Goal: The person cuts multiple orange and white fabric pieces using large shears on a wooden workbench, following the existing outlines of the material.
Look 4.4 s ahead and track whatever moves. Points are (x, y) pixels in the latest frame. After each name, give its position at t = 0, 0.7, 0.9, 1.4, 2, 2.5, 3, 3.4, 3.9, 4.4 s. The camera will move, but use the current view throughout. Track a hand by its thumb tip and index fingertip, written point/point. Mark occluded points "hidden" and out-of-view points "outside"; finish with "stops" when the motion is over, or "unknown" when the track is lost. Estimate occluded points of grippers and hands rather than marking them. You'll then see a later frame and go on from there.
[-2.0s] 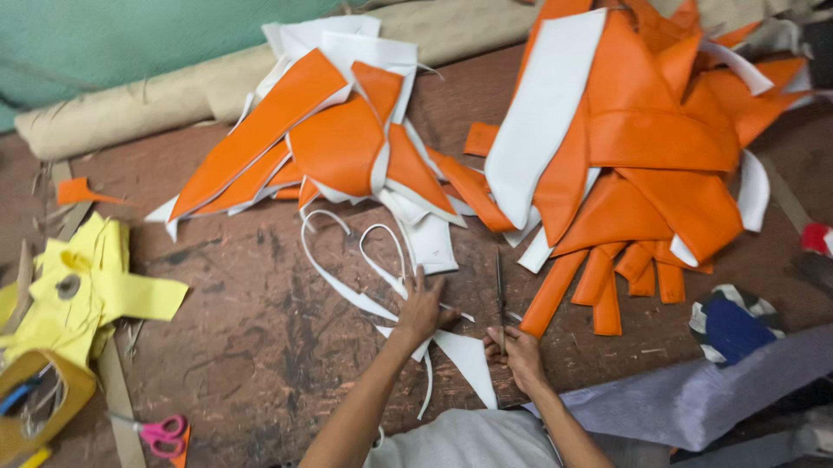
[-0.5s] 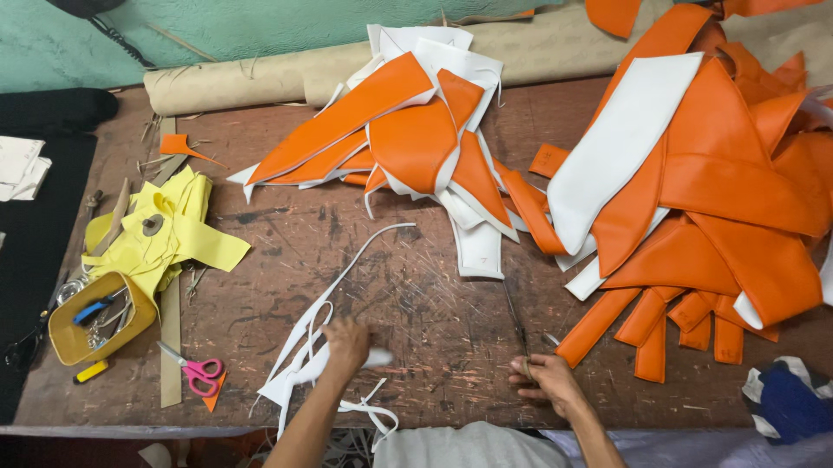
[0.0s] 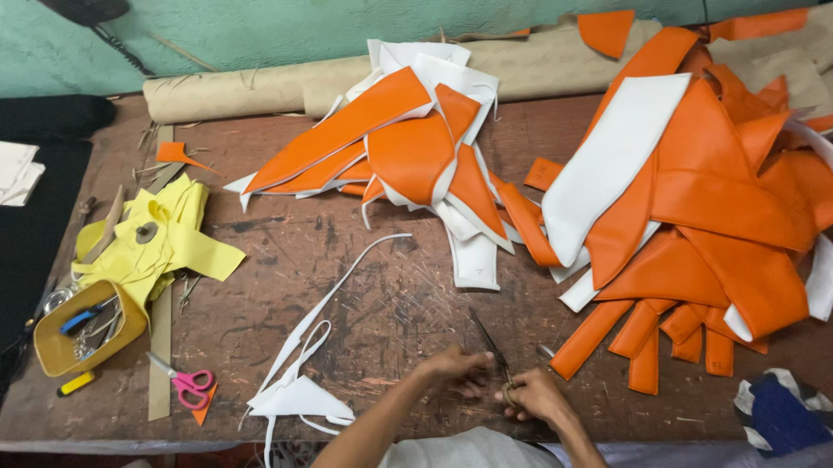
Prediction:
large metal shears: (500, 360) (507, 365) (508, 366) (510, 365) (518, 375) (521, 382) (508, 425) (482, 403) stops
orange panel with white backing: (410, 156) (410, 156) (417, 161) (424, 162) (376, 351) (377, 326) (372, 309) (367, 320) stops
left hand: (488, 354)/(483, 375) (429, 236)/(427, 234) (421, 204)/(401, 202) (420, 194)/(416, 191) (301, 354)/(314, 333) (428, 351)/(422, 338) (437, 388)/(438, 367) (446, 396)/(448, 374) (455, 400)/(454, 381) (456, 401)/(453, 383)
right hand: (500, 396)/(503, 397) (510, 398)/(511, 396) (512, 400)/(511, 400) (514, 401)/(514, 402) (522, 413)/(520, 413) (525, 421)/(523, 419) (531, 465)/outside (506, 442)/(512, 448) (507, 437)/(508, 440) (508, 439)/(507, 440)

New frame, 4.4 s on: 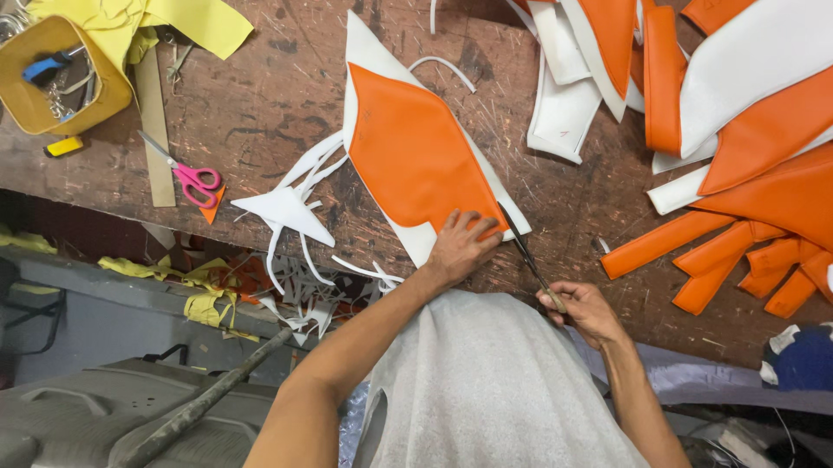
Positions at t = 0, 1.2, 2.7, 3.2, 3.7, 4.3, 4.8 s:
large metal shears: (528, 257) (521, 243) (516, 236) (516, 231) (519, 223) (524, 214) (533, 209)
orange panel with white backing: (414, 153) (431, 159) (441, 167) (452, 175) (469, 184) (489, 196) (464, 171)
left hand: (496, 252)/(499, 234) (500, 262)/(506, 248) (499, 267)/(495, 259) (498, 275)/(496, 267) (503, 288)/(503, 283) (503, 307)/(514, 292) (455, 263)/(454, 250)
right hand: (543, 298)/(539, 296) (535, 282)/(534, 285) (525, 272)/(525, 277) (525, 268)/(522, 269) (528, 260)/(527, 262) (532, 247)/(529, 250) (538, 250)/(535, 251)

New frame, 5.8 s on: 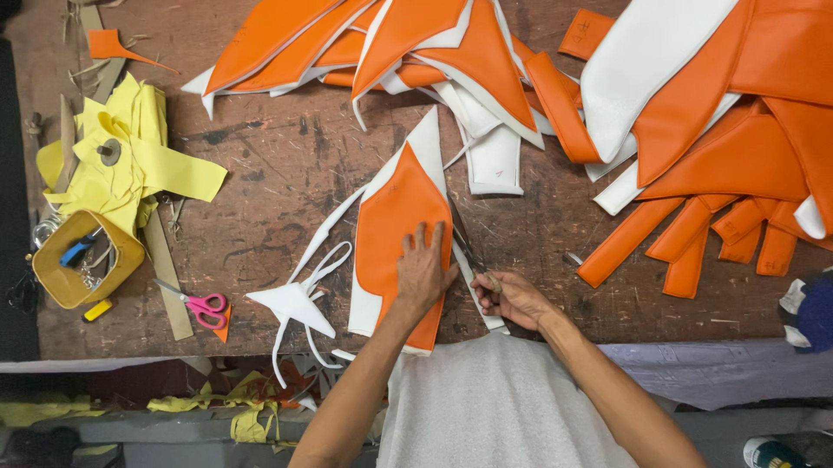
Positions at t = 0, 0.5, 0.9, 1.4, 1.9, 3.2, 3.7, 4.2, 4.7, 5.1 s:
large metal shears: (469, 254) (465, 246) (464, 239) (464, 238) (464, 235) (470, 230) (471, 227) (471, 227) (473, 222) (471, 218)
orange panel with white backing: (404, 234) (402, 233) (402, 232) (400, 233) (400, 233) (410, 242) (414, 246) (417, 249) (419, 247) (416, 256)
left hand: (454, 269)/(438, 223) (447, 264)/(439, 217) (448, 264)/(440, 218) (442, 263)/(440, 217) (440, 267)/(440, 219) (438, 289)/(453, 240) (439, 293)/(459, 248) (440, 298)/(461, 252) (439, 299)/(461, 254) (441, 233)/(434, 205)
right hand: (482, 277)/(477, 287) (476, 269)/(470, 277) (474, 266)/(470, 274) (477, 264)/(472, 273) (478, 263)/(475, 270) (480, 258)/(482, 262) (478, 255)/(480, 258) (480, 251)/(480, 255) stops

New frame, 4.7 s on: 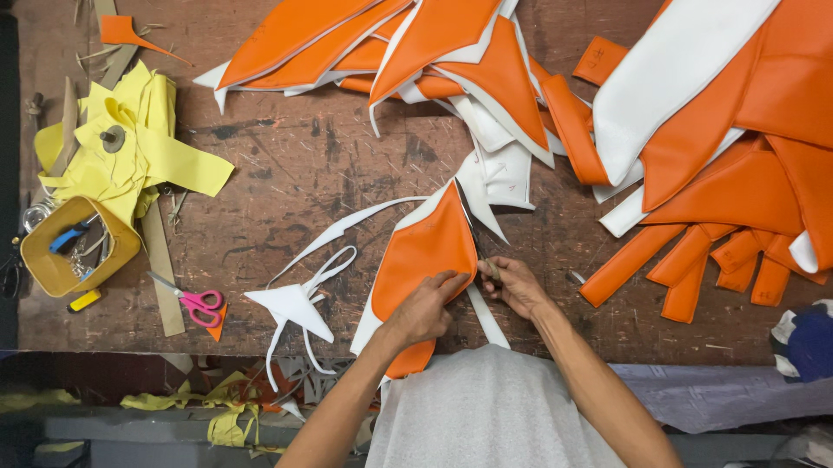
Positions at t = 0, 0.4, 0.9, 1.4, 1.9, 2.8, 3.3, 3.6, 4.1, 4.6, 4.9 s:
large metal shears: (476, 242) (474, 238) (473, 233) (471, 225) (473, 221) (474, 224) (475, 226) (476, 224) (487, 222) (534, 191) (593, 206)
orange panel with white backing: (423, 263) (420, 271) (428, 269) (430, 271) (431, 271) (433, 275) (433, 276) (432, 277) (431, 280) (461, 284) (477, 279)
pointed white offcut: (475, 191) (475, 191) (475, 191) (475, 191) (475, 191) (475, 191) (475, 191) (475, 191) (475, 191) (452, 172) (416, 203)
left hand: (439, 317)/(464, 272) (445, 250)/(440, 222) (449, 192)/(441, 176) (449, 193)/(441, 181) (453, 197)/(447, 186) (452, 201)/(448, 191) (451, 204)/(447, 194) (453, 209)/(449, 198) (454, 211)/(449, 199) (476, 207)/(481, 194) (428, 228)/(431, 219)
right hand: (482, 264)/(483, 269) (479, 267)/(484, 272) (481, 267)/(486, 271) (481, 258)/(483, 262) (483, 254)/(483, 258) (486, 258)/(486, 259) (489, 260)/(489, 260) (490, 259)/(490, 258) (501, 259)/(500, 254) (512, 245)/(518, 233) (560, 248)/(569, 240)

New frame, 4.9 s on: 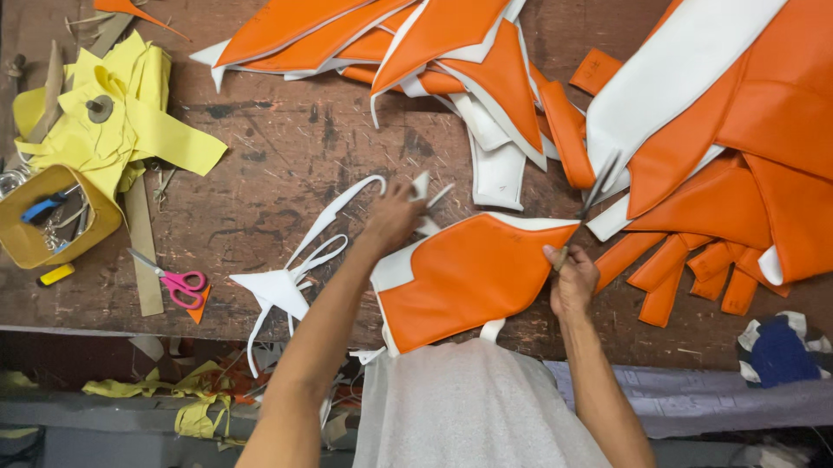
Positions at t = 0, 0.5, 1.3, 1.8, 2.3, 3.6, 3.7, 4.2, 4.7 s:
large metal shears: (583, 214) (581, 210) (510, 285) (507, 278) (501, 292) (478, 298) stops
orange panel with white backing: (466, 277) (468, 273) (370, 205) (370, 205) (367, 198) (369, 218) (368, 218) (369, 217) (377, 220)
bunch of white fabric trimmings: (275, 289) (242, 359) hidden hidden hidden hidden hidden hidden hidden
long tapered white strip: (323, 220) (239, 263) (244, 286) stops
narrow white edge strip: (491, 330) (491, 330) (456, 302) (341, 362) hidden hidden hidden hidden hidden
left hand: (423, 223)/(427, 214) (407, 270)/(379, 238) (443, 264)/(442, 275) (337, 311)/(322, 308) (444, 244)/(446, 246) (450, 278)/(448, 271) (450, 278)/(448, 270) (450, 278)/(449, 272) (451, 276)/(455, 275)
right hand: (549, 252)/(558, 245) (545, 239)/(552, 236) (508, 325)/(512, 320) (500, 312)/(506, 309) (511, 330)/(517, 337) (498, 330)/(509, 337) (498, 330)/(513, 337) (500, 332)/(509, 337) (496, 330)/(504, 333)

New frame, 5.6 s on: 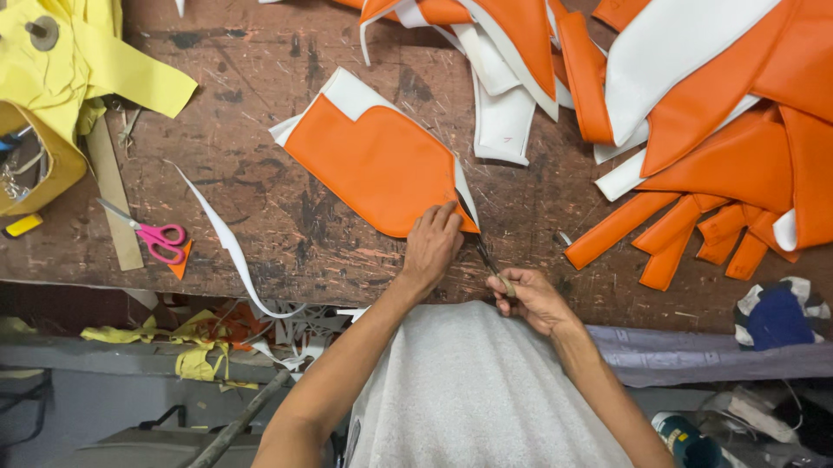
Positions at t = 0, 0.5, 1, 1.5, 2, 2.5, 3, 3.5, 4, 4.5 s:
large metal shears: (483, 248) (480, 246) (482, 238) (483, 233) (489, 226) (491, 222) (491, 253) (487, 263) (482, 257) (478, 246)
orange panel with white backing: (376, 161) (384, 166) (391, 171) (396, 174) (403, 178) (409, 182) (392, 187) stops
left hand: (458, 233)/(454, 220) (463, 236)/(462, 220) (467, 238)/(466, 222) (469, 242)/(471, 221) (474, 241)/(480, 212) (472, 253)/(475, 238) (419, 259)/(435, 235) (451, 261)/(456, 229) (447, 268)/(455, 224) (448, 271)/(457, 225)
right hand: (492, 280)/(497, 287) (486, 274)/(490, 282) (485, 269)/(486, 277) (487, 266)/(488, 274) (490, 260)/(488, 268) (491, 260)/(491, 268) (500, 288)/(505, 295) (503, 298)/(505, 307) (494, 287)/(492, 296) (493, 281)/(493, 289)

